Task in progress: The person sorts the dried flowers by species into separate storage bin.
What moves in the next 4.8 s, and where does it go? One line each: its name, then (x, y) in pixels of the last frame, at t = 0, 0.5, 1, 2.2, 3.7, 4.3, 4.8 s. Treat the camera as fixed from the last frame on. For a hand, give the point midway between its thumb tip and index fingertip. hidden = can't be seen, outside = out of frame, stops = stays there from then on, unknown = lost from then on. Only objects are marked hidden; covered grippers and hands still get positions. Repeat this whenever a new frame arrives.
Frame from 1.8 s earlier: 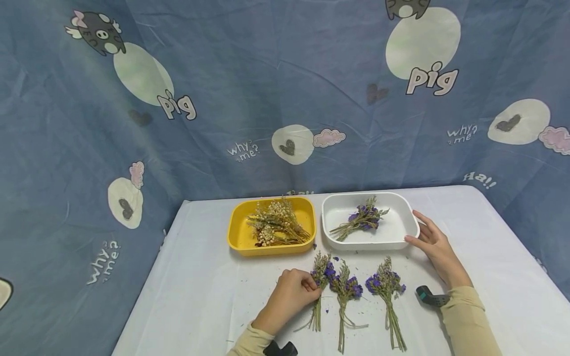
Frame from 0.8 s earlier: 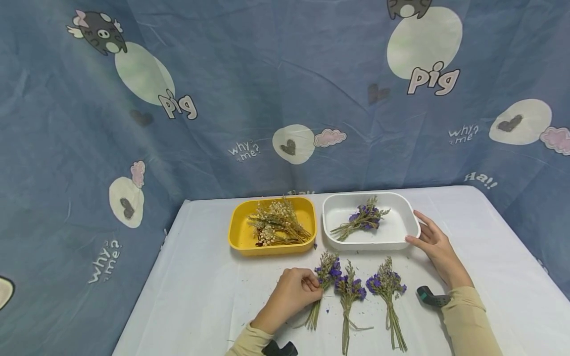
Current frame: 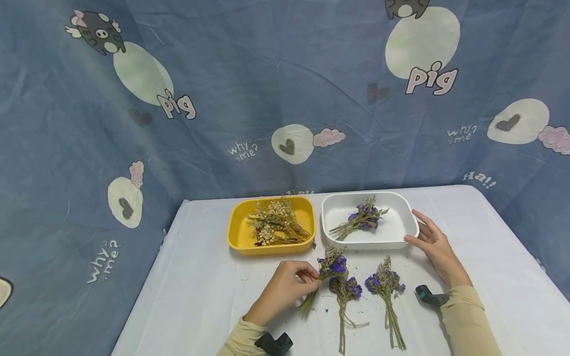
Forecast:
purple dried flower bunch: (323, 278) (328, 253) (340, 231) (360, 224) (364, 233) stops
left hand: (311, 281) (316, 257) (327, 233) (348, 224) (345, 224) (336, 226) (329, 250)

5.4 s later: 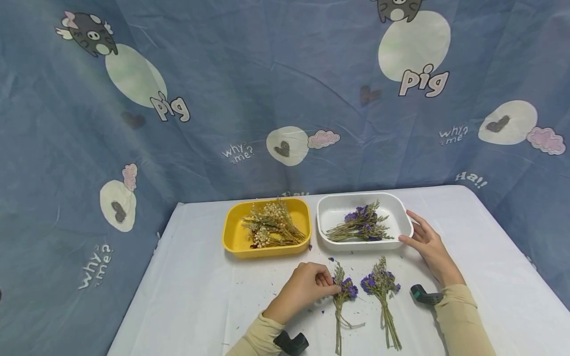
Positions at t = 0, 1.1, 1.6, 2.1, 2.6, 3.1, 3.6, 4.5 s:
purple dried flower bunch: (339, 303) (340, 303) (338, 298) (339, 298) (337, 288) (328, 267) (330, 240) (343, 211)
left hand: (328, 287) (332, 305) (328, 298) (329, 298) (328, 289) (319, 267) (320, 241) (331, 211)

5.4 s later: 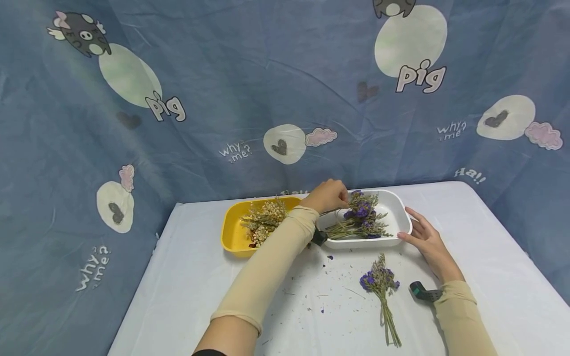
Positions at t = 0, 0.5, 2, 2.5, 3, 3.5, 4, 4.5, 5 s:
purple dried flower bunch: (382, 295) (382, 295) (382, 295) (382, 295) (382, 295) (379, 296) (373, 293) (371, 292) (368, 286)
left hand: (338, 207) (342, 208) (348, 241) (359, 283) (367, 303) (365, 297) (363, 295) (360, 295) (357, 290)

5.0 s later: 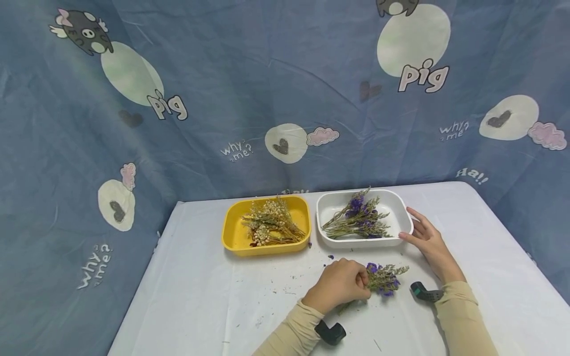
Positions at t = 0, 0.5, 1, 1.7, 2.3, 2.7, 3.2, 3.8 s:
purple dried flower bunch: (370, 286) (367, 272) (361, 243) (359, 219) stops
left hand: (358, 290) (355, 276) (349, 248) (346, 222) (347, 220) (344, 224) stops

